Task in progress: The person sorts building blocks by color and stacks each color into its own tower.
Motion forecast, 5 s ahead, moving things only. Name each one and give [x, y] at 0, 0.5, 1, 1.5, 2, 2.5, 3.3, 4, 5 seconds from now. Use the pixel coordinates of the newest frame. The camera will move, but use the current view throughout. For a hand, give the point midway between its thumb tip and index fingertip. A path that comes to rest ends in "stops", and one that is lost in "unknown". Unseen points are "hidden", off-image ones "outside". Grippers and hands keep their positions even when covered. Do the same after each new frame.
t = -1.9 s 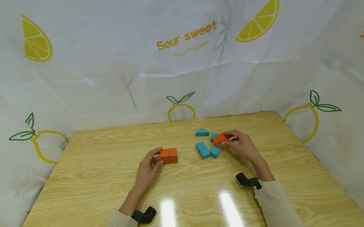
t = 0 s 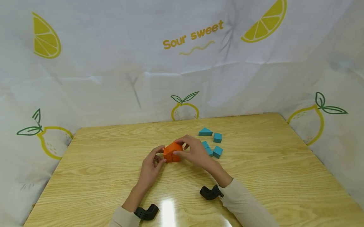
left hand: [169, 154] [169, 154] [165, 153] [190, 159] [214, 164] [183, 153] [175, 152] [173, 151] [211, 157]
right hand: [177, 149] [175, 151] [185, 148] [207, 152] [219, 153] [201, 150] [182, 150] [181, 150] [213, 150]

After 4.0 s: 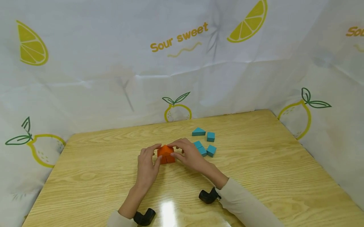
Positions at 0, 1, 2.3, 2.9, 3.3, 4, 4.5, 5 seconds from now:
blue cube block: [211, 151] [211, 151] [212, 150] [214, 149] [207, 153] [192, 163] [188, 165] [189, 166]
left hand: [166, 152] [203, 156] [216, 148] [218, 149] [210, 154] [194, 164] [191, 166] [190, 167]
right hand: [173, 151] [205, 149] [218, 151] [220, 151] [213, 155] [198, 164] stops

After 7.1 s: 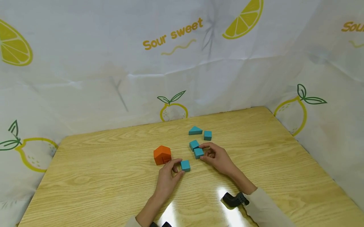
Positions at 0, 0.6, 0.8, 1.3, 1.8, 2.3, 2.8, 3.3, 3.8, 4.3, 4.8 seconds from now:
blue cube block: [198, 153] [199, 154] [197, 155] [194, 159] [193, 161] stops
right hand: [205, 153] [205, 154] [204, 154] [200, 159] [198, 161] [198, 163] [198, 163] [198, 164] [203, 152] [203, 146] [200, 145]

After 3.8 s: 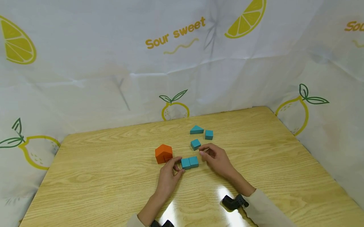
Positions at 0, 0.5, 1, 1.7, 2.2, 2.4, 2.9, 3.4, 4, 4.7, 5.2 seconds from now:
blue cube block: [196, 144] [196, 144] [196, 144] [196, 145] [195, 146] [195, 146] [196, 145] [195, 147] [191, 154] [187, 159] [186, 159]
right hand: [204, 151] [204, 145] [201, 144] [200, 144] [200, 146] [200, 146] [202, 145] [201, 147] [198, 153] [193, 160] [192, 160]

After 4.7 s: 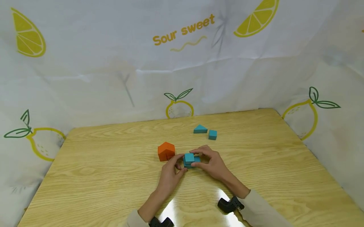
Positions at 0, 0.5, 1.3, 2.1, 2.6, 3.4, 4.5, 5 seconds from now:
right hand: [196, 159] [195, 160] [195, 160] [200, 150] [217, 136] [218, 134] [216, 137] [217, 137]

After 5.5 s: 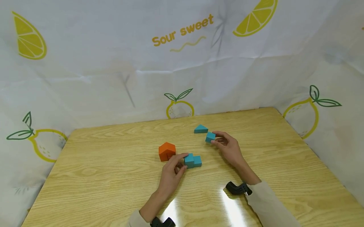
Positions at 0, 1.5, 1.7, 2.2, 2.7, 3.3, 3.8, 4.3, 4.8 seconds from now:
blue cube block: [210, 138] [200, 151] [199, 154] [198, 156] stops
right hand: [218, 138] [207, 152] [206, 154] [204, 156] [204, 158] [204, 158] [207, 153] [211, 144] [213, 135]

